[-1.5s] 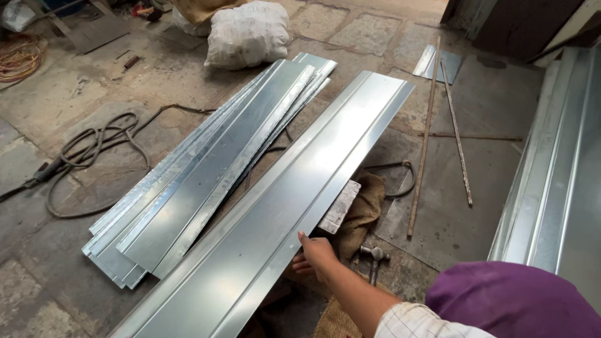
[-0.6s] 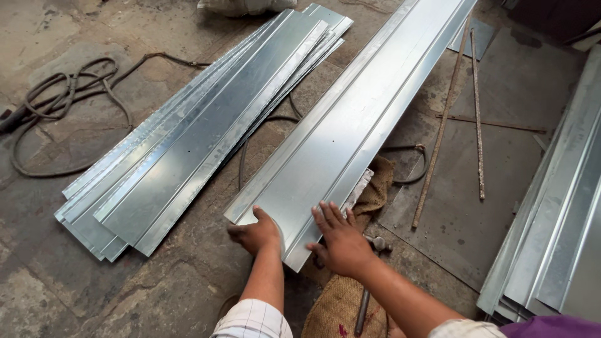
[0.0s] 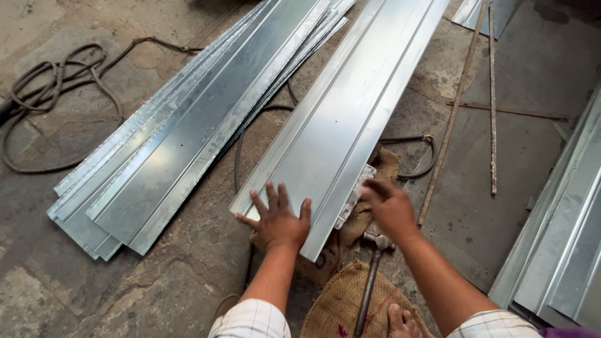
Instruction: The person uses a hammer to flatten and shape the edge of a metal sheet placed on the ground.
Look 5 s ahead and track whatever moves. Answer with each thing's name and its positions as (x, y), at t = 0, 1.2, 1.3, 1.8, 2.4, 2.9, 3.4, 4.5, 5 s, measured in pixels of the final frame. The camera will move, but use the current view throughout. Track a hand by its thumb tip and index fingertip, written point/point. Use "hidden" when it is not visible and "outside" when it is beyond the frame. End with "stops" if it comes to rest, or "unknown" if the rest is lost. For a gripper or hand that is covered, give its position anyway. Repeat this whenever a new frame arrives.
long ribbed galvanized metal sheet: (351, 96) (343, 78) (346, 73) (354, 71) (340, 77) (341, 78) (342, 78) (345, 78) (348, 76)
steel hammer: (372, 274) (384, 271) (388, 269) (546, 147) (494, 252) (480, 246) (478, 227) (442, 243) (372, 222)
left hand: (306, 201)/(279, 184) (321, 170)/(307, 149) (321, 170)/(307, 149) (320, 172)/(308, 153) (315, 176)/(305, 157) stops
right hand: (361, 194)/(363, 186) (375, 260)/(385, 259) (382, 250)/(382, 254) (458, 188)/(463, 177) (408, 259)/(421, 222) (399, 255)/(406, 221) (413, 249)/(410, 224) (386, 243)/(385, 224) (379, 236)/(380, 220)

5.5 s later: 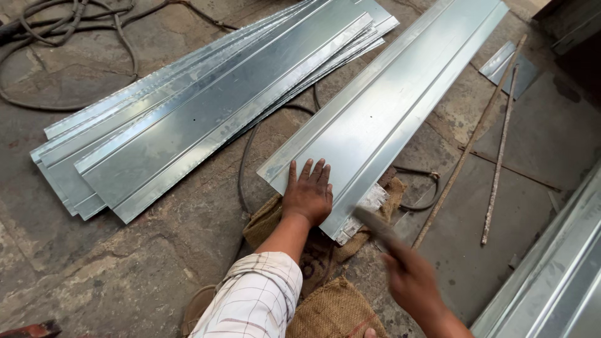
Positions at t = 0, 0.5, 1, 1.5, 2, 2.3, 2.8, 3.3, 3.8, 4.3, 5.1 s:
steel hammer: (390, 244) (417, 252) (447, 260) (459, 263) (473, 253) (465, 202) (467, 187) (456, 174) (456, 181) (438, 194) (450, 243)
right hand: (390, 253)/(393, 247) (391, 253)/(390, 236) (421, 259)/(424, 236) (406, 251)/(406, 234) (427, 245)/(418, 233) (470, 230)/(458, 221) (460, 226)/(456, 205) (448, 211)/(440, 201) (450, 211)/(441, 210) (436, 225)/(432, 215) (426, 249)/(422, 234)

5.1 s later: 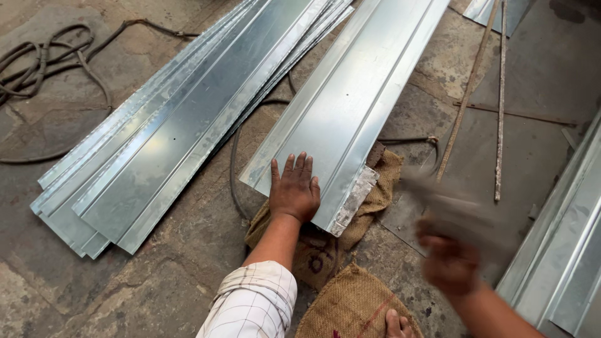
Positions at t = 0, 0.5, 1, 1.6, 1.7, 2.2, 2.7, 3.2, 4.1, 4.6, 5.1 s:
long ribbed galvanized metal sheet: (359, 77) (362, 74) (361, 76) (361, 76) (358, 77) (366, 77) (359, 101) (333, 131) (329, 152) (326, 121) (318, 120)
steel hammer: (449, 223) (454, 235) (453, 245) (366, 235) (370, 223) (364, 247) (358, 249) (398, 242) (388, 231) (413, 229) (522, 293)
left hand: (315, 178)/(308, 156) (316, 176)/(309, 153) (316, 177)/(309, 154) (314, 176)/(309, 154) (313, 175)/(307, 152) (301, 173)/(285, 151) (276, 174)/(257, 196) (248, 229)/(227, 248) (337, 283)/(303, 233) (330, 262)/(305, 217) (322, 257)/(306, 215)
right hand: (423, 234)/(418, 217) (444, 236)/(425, 225) (426, 245)/(420, 220) (376, 243)/(376, 237) (376, 243)/(377, 238) (367, 255)/(372, 248) (364, 262)/(364, 263) (398, 264)/(393, 256) (383, 247)/(380, 241) (393, 247)/(398, 243) (453, 290)/(451, 277)

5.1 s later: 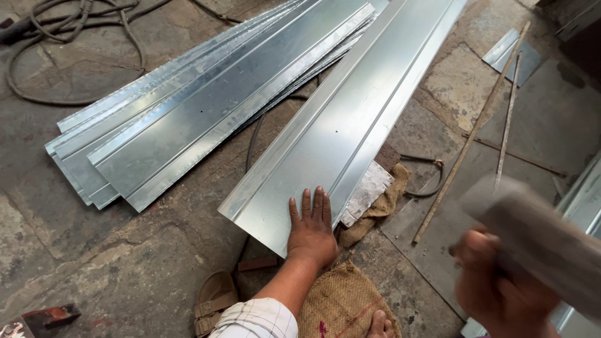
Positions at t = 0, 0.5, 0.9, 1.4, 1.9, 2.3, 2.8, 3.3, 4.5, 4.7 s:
long ribbed galvanized metal sheet: (351, 110) (356, 110) (353, 110) (352, 112) (359, 108) (356, 113) (352, 115) (350, 118) stops
steel hammer: (521, 249) (492, 208) (385, 202) (399, 194) (383, 199) (370, 217) (370, 219) (384, 213) (394, 195) outside
left hand: (331, 233)/(322, 194) (326, 231)/(323, 195) (328, 232)/(319, 196) (326, 234)/(318, 199) (324, 234)/(318, 202) (322, 238)/(320, 210) (317, 243)/(319, 215) (314, 243)/(320, 216) (309, 247)/(318, 225) (310, 246)/(319, 225)
right hand: (465, 246)/(462, 239) (432, 223)/(430, 226) (391, 229)/(392, 223) (394, 223)/(397, 216) (388, 225)/(388, 216) (380, 229)/(380, 214) (380, 231)/(379, 215) (384, 223)/(386, 212) (398, 227)/(395, 224) (472, 232)/(481, 235)

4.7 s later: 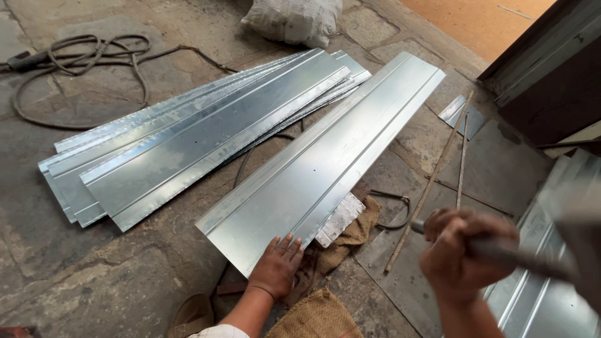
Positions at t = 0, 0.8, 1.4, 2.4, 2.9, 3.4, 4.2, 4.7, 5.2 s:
long ribbed galvanized metal sheet: (330, 154) (324, 158) (331, 159) (322, 161) (327, 162) (325, 163) (323, 169) (320, 167) (319, 166)
steel hammer: (535, 258) (360, 217) (388, 186) (368, 211) (367, 213) (382, 206) (452, 152) (383, 185) (383, 188)
left hand: (293, 267)/(302, 247) (293, 270)/(303, 248) (288, 275)/(298, 254) (279, 279)/(291, 259) (276, 285)/(288, 263) (265, 280)/(287, 255) (259, 286)/(279, 263) stops
right hand: (425, 224)/(432, 226) (365, 240)/(365, 238) (385, 226)/(385, 220) (375, 230)/(374, 226) (367, 230)/(373, 219) (379, 215)/(378, 203) (427, 190)/(430, 192) (387, 223)/(387, 215) (380, 220)/(384, 213)

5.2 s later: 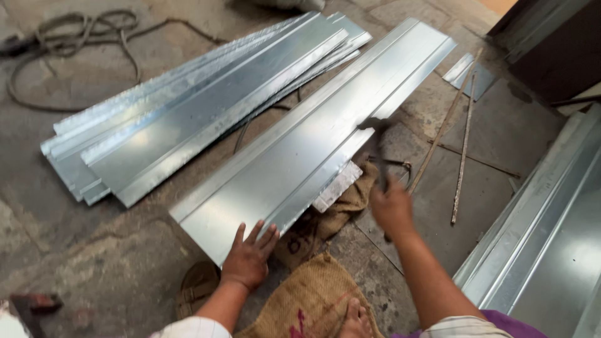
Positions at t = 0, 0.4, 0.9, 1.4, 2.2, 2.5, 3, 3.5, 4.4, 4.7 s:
long ribbed galvanized metal sheet: (315, 136) (316, 136) (312, 136) (314, 135) (312, 134) (316, 131) (317, 128) (319, 125) (319, 124) (323, 122)
steel hammer: (380, 158) (368, 182) (400, 177) (513, 129) (352, 185) (477, 144) (456, 129) (425, 131) (352, 183) (427, 166)
left hand: (259, 259)/(277, 232) (260, 257)/(279, 231) (260, 252)/(280, 228) (263, 252)/(283, 228) (262, 247)/(287, 224) (271, 245)/(287, 224) (271, 239)/(288, 220) (273, 239)/(289, 220) (281, 233)/(295, 214) (283, 231)/(299, 213)
right hand: (377, 190)/(381, 183) (372, 202)/(378, 191) (375, 201)/(377, 193) (481, 144)/(488, 141) (356, 194)/(361, 190) (413, 156)/(413, 156) (404, 150)/(406, 156) (391, 158)/(393, 164) (348, 198)/(355, 200) (383, 178)/(384, 181)

